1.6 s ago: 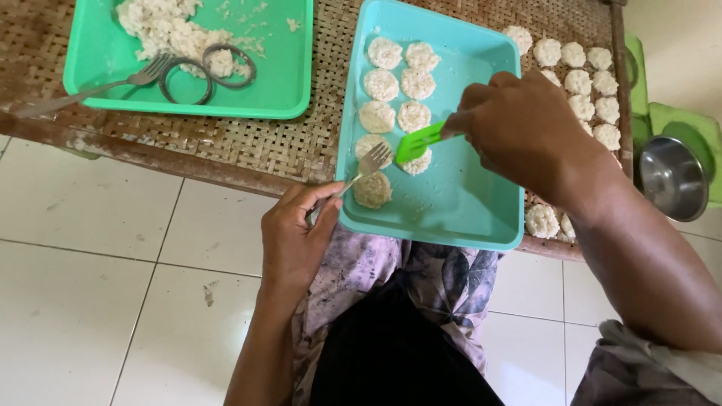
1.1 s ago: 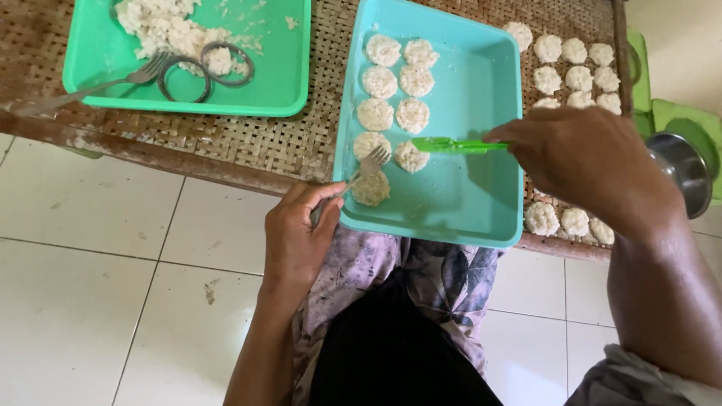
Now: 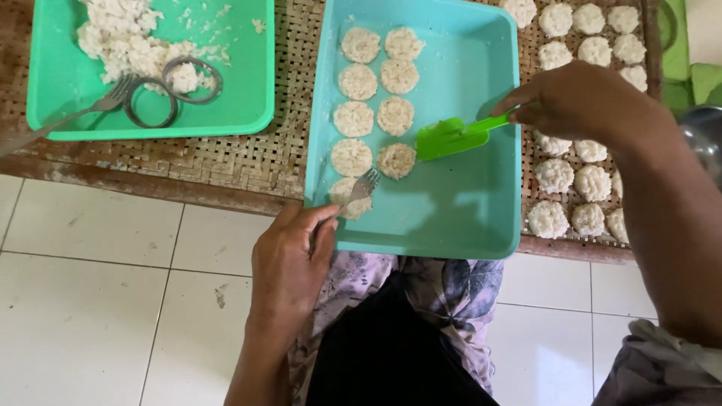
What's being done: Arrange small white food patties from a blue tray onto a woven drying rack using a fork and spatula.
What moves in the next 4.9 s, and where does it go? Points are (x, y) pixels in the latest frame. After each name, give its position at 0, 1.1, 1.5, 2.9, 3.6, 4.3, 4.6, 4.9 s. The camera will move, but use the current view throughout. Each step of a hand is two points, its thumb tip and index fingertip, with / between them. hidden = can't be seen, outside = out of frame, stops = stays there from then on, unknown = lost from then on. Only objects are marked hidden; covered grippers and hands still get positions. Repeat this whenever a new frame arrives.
metal fork: (344, 204) (359, 188) (519, 72) (521, 64) (513, 47) (510, 40) (517, 34) (529, 1)
green plastic spatula: (465, 133) (457, 157) (587, 74) (595, 75) (569, 70) (581, 64) (577, 58) (574, 56)
small white patty: (396, 160) (409, 158) (570, 34) (557, 55) (536, 61) stops
left hand: (331, 227)/(332, 209) (343, 213)/(346, 194) (494, 91)/(507, 78) (505, 59)/(511, 64) (496, 48)/(493, 55) (495, 41)/(496, 46) (502, 33)/(501, 43) (508, 2)/(522, 3)
right hand: (517, 115)/(500, 111) (512, 158)/(488, 147) (622, 104)/(608, 90) (629, 90)/(607, 91) (604, 85)/(586, 80) (618, 79)/(600, 72) (609, 74)/(591, 69) (604, 74)/(585, 71)

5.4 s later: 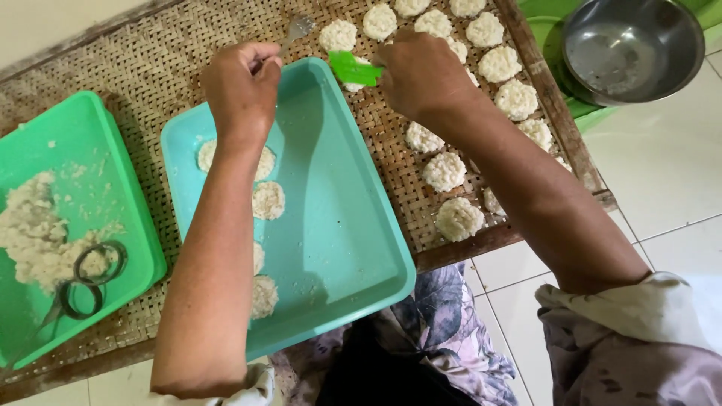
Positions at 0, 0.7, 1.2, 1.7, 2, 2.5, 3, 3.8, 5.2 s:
metal fork: (284, 43) (303, 55) (306, 61) (297, 58) (290, 59) (298, 57) (300, 59) (295, 56) (295, 56)
green plastic spatula: (359, 71) (385, 74) (380, 72) (378, 61) (367, 66) (394, 51) (387, 46) (354, 47) (397, 46)
left hand: (274, 63)/(275, 47) (290, 71)/(293, 62) (294, 76)/(298, 69) (286, 75)/(288, 65) (280, 76)/(282, 67) (286, 76)/(288, 65) (289, 75)/(290, 65) (280, 76)/(284, 66) (282, 75)/(285, 63)
right hand: (391, 65)/(383, 70) (424, 58)/(411, 56) (420, 63)/(410, 58) (417, 53)/(404, 52) (414, 49)/(396, 54) (440, 47)/(422, 46) (424, 45)/(413, 40) (379, 5)/(376, 17) (434, 35)/(431, 43)

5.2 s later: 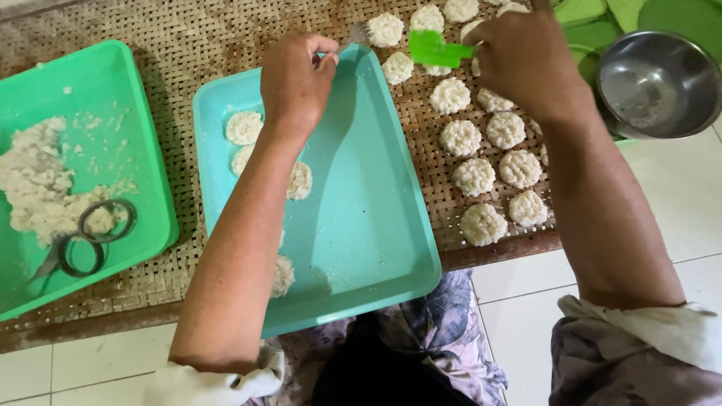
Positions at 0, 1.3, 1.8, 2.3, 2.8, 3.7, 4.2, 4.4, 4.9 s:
metal fork: (344, 44) (344, 48) (344, 51) (343, 51) (338, 54) (299, 90) (222, 140) (207, 152) (172, 174)
green plastic spatula: (442, 50) (422, 52) (444, 62) (435, 71) (444, 43) (412, 78) (418, 110) (393, 107) (359, 121)
blue plastic tray: (315, 188) (315, 188) (315, 188) (315, 188) (315, 188) (315, 188) (315, 184) (296, 182) (270, 194)
left hand: (329, 60)/(333, 50) (330, 63)/(333, 52) (331, 67)/(334, 54) (331, 66)/(333, 54) (322, 70)/(327, 58) (291, 104)/(295, 100) (214, 159)/(212, 163) (206, 169)/(204, 174) (174, 193)/(166, 195)
right hand: (481, 45)/(475, 51) (464, 41)/(448, 46) (495, 51)/(469, 58) (476, 60)/(462, 62) (493, 37)/(474, 34) (449, 109)/(423, 88) (433, 161)/(420, 155) (421, 155)/(394, 152) (393, 160)/(370, 123)

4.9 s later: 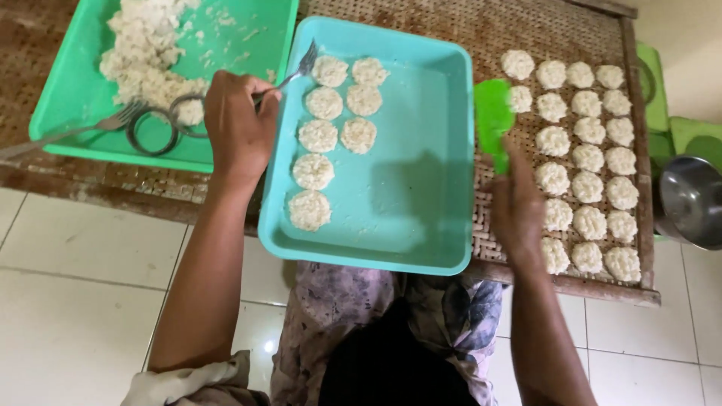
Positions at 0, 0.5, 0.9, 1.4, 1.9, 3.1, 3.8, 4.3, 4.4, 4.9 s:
metal fork: (288, 79) (300, 134) (294, 149) (301, 142) (316, 130) (288, 126) (467, 136) (508, 156) (505, 156) (501, 153)
green plastic spatula: (495, 126) (422, 165) (409, 166) (380, 170) (373, 162) (365, 140) (530, 160) (526, 167) (527, 168) (529, 173)
small white patty: (359, 135) (359, 135) (359, 135) (359, 135) (353, 132) (340, 114) (513, 127) (509, 141) stops
left hand: (278, 98)/(269, 95) (281, 148)/(283, 141) (280, 164)/(281, 157) (291, 154)/(290, 148) (306, 145)/(302, 140) (276, 145)/(275, 135) (452, 145)/(459, 135) (489, 161)/(492, 157) (485, 161)/(489, 157) (483, 159)/(489, 155)
right hand: (503, 172)/(506, 133) (452, 195)/(442, 161) (446, 188)/(432, 167) (417, 190)/(403, 181) (405, 184)/(393, 176) (387, 165)/(374, 146) (531, 193)/(534, 173) (529, 196)/(529, 187) (531, 198)/(532, 189) (536, 204)/(534, 199)

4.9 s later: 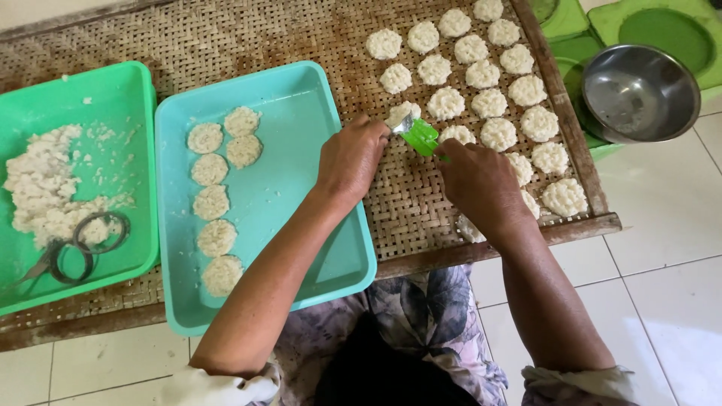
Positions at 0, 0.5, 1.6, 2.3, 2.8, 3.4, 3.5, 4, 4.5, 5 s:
metal fork: (395, 130) (395, 130) (384, 126) (369, 126) (354, 117) (350, 118) (349, 117) (351, 117) (353, 121) (380, 128)
green plastic spatula: (424, 139) (428, 136) (439, 118) (428, 121) (429, 120) (407, 116) (417, 105) (415, 97) (427, 97) (432, 110)
left hand: (381, 144)/(385, 138) (379, 146)/(384, 139) (367, 138)/(371, 134) (355, 134)/(361, 136) (346, 128)/(349, 128) (342, 127)/(343, 129) (341, 127)/(343, 132) (341, 130)/(343, 129) (346, 133)/(346, 134) (366, 140)/(371, 139)
right hand: (444, 166)/(442, 161) (448, 160)/(445, 155) (466, 150)/(461, 127) (461, 141)/(447, 126) (469, 138)/(449, 119) (437, 120)/(428, 117) (453, 110)/(445, 100) (446, 85)/(446, 86) (462, 93)/(454, 84) (474, 118)/(463, 109)

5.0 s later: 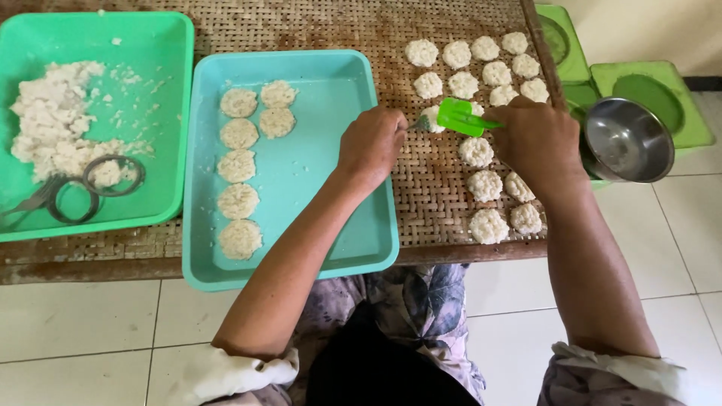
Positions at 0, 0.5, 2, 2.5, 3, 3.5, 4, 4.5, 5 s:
metal fork: (413, 126) (415, 125) (397, 113) (401, 114) stops
green plastic spatula: (465, 118) (468, 120) (456, 118) (458, 130) (491, 98) (471, 118) (473, 112) (457, 111) (452, 110)
left hand: (397, 135)/(401, 135) (401, 138)/(402, 139) (387, 122)/(388, 120) (388, 122)/(392, 126) stops
right hand: (505, 134)/(493, 123) (510, 138)/(500, 128) (498, 126)/(490, 124) (503, 132)/(485, 123) (525, 110)/(515, 104) (502, 137)/(494, 129) (503, 134)/(494, 121) (490, 128)/(479, 119) (486, 125)/(476, 116)

